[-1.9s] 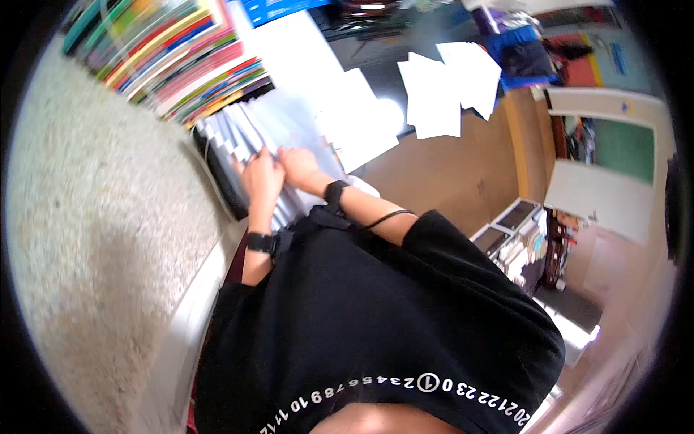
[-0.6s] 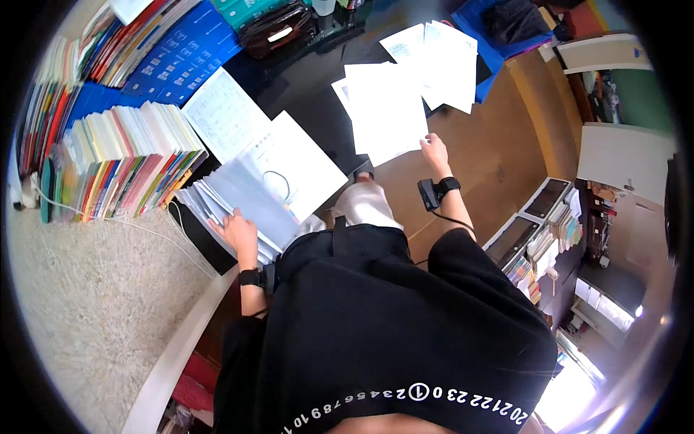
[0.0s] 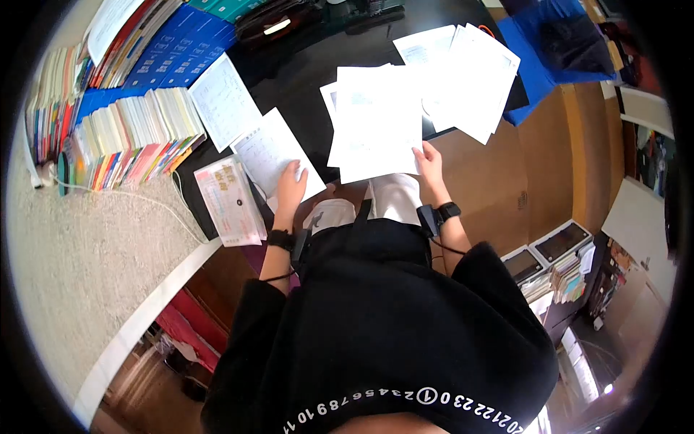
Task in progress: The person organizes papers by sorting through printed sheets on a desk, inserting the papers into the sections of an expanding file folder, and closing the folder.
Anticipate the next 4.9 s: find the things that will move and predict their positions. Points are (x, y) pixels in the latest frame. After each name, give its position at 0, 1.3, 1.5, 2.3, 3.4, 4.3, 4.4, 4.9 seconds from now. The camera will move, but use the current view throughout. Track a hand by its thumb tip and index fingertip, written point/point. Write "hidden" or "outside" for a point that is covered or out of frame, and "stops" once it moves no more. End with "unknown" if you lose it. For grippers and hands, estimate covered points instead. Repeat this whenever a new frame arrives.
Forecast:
stack of printed sheets with handwritten notes: (376, 122) (326, 174) (329, 165) (232, 175) (137, 161) (269, 195) (272, 214) (297, 244)
left hand: (306, 170)/(299, 161) (257, 195)/(261, 164) (258, 201)/(261, 170) (234, 202)/(231, 175) (204, 175)/(186, 140) (222, 176)/(236, 157) (216, 177)/(244, 163) (246, 206)/(263, 198)
right hand: (412, 149)/(411, 145) (442, 173)/(446, 137) (454, 176)/(459, 142) (536, 156)/(534, 136) (490, 120)/(469, 90) unknown

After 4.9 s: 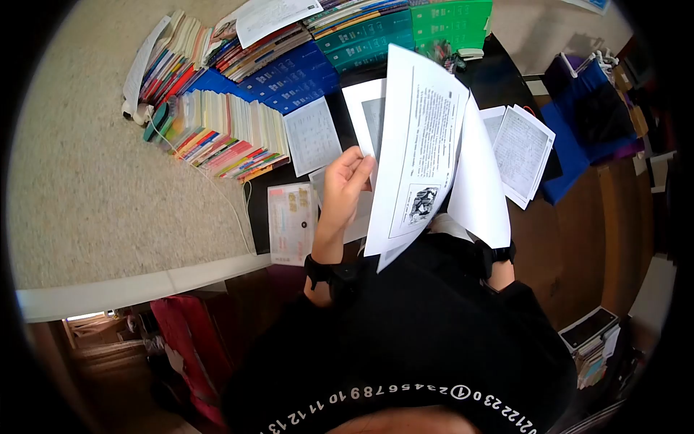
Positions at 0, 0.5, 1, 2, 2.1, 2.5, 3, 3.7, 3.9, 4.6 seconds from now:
stack of printed sheets with handwritten notes: (418, 157) (439, 186) (466, 188) (435, 194) (434, 195) (421, 165) (423, 161) (406, 143) (374, 136) (374, 129)
left hand: (370, 158)/(380, 160) (412, 155)/(417, 161) (404, 157)/(409, 162) (375, 175)/(390, 177) (373, 176)/(389, 175) (381, 174)/(388, 169) (402, 173)/(400, 153) (377, 163)/(371, 141) (349, 156)/(338, 134) (313, 185)/(307, 146)

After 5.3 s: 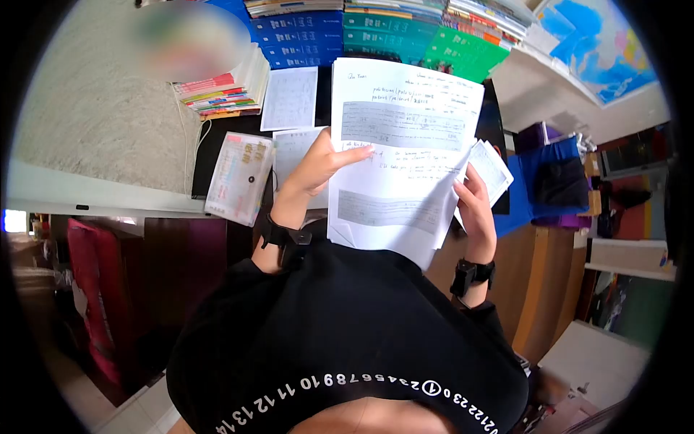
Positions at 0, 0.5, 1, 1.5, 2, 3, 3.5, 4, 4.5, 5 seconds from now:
stack of printed sheets with handwritten notes: (401, 157) (403, 175) (416, 165) (411, 159) (402, 150) (426, 141) (410, 136) (375, 176) (385, 159) (404, 166)
left hand: (371, 150)/(374, 128) (377, 157)/(378, 141) (373, 179)/(378, 169) (378, 181)/(378, 160) (374, 174)/(373, 158) (382, 190)/(392, 172) (367, 183)/(370, 175) (353, 189)/(353, 182) (359, 182)/(358, 180) (261, 205)/(246, 187)
right hand: (458, 180)/(452, 157) (444, 182)/(442, 169) (454, 180)/(454, 171) (436, 191)/(438, 183) (439, 196)/(454, 175) (458, 185)/(474, 174) (441, 189)/(444, 178) (399, 204)/(396, 203) (417, 195)/(416, 195) (423, 208)/(432, 211)

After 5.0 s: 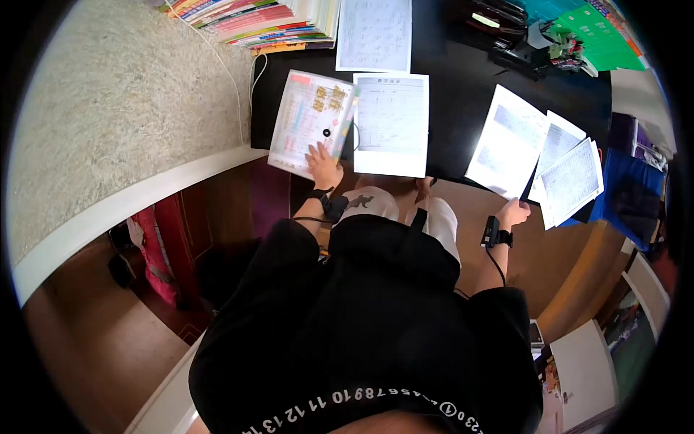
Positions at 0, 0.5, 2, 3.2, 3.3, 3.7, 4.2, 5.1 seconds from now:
translucent expanding file folder: (312, 124) (307, 119) (296, 124) (316, 118) (321, 118) (319, 114) (308, 118) (317, 124)
left hand: (338, 165)/(319, 144) (322, 158)/(317, 145) (259, 149)/(253, 125) (297, 126)/(295, 124) (298, 126)/(294, 125) (296, 126)/(288, 125) (294, 128)/(291, 121) (306, 127)/(304, 120)
right hand: (517, 199)/(523, 203) (331, 143)/(352, 129) (414, 133)/(407, 136) (312, 138)/(317, 127) (315, 139)/(321, 130) (297, 145)/(323, 112) (290, 143)/(323, 116) (338, 139)/(345, 110)

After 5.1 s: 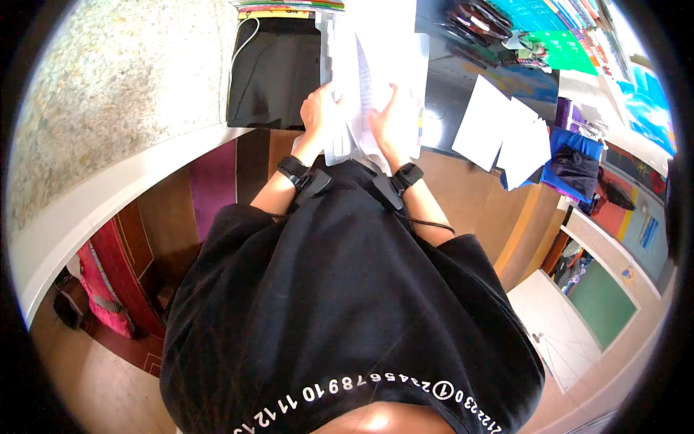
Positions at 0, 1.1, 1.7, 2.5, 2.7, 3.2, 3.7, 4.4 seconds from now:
stack of printed sheets with handwritten notes: (483, 123) (483, 123) (483, 123) (479, 110) (484, 111) (472, 117) stops
sheaf of white printed sheets: (374, 81) (469, 113) (466, 118) (465, 116) (465, 116) (471, 117) (479, 122) (477, 120)
left hand: (349, 94)/(340, 87) (343, 93)/(329, 87) (350, 91)/(327, 85) (350, 91)/(329, 87) (344, 89)/(323, 85) (341, 91)/(318, 87) (337, 90)/(316, 85) (344, 91)/(330, 90)
right hand: (381, 109)/(399, 82) (481, 140)/(487, 140) (477, 147)/(479, 142) (491, 159)/(488, 164) (500, 158)/(502, 163) (485, 147)/(486, 150) (491, 154)/(492, 155) (488, 147)/(501, 152)

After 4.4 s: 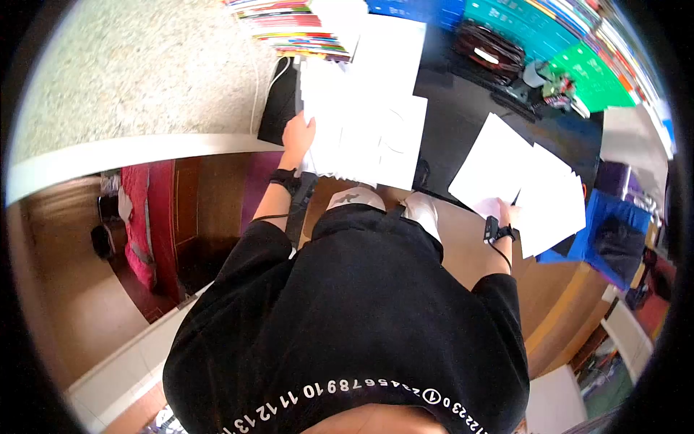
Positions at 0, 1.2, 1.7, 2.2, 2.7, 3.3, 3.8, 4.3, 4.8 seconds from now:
translucent expanding file folder: (342, 122) (335, 122) (328, 117) (327, 124) (317, 109) (316, 108) (315, 105) (324, 121) (325, 120)
stack of printed sheets with handwritten notes: (490, 165) (504, 134) (451, 125) (356, 99) (344, 123) (343, 128) (357, 117) (340, 124) (338, 127)
sheaf of white printed sheets: (488, 167) (494, 131) (432, 121) (339, 98) (334, 121) (331, 126) (349, 116) (333, 123) (333, 126)
right hand: (498, 199)/(516, 208) (497, 197)/(509, 192) (422, 152)/(433, 146) (352, 130)/(360, 113) (347, 132)/(354, 116) (344, 136)/(353, 121) (355, 113)/(364, 102) (333, 118)/(345, 94) (335, 125)/(345, 106)

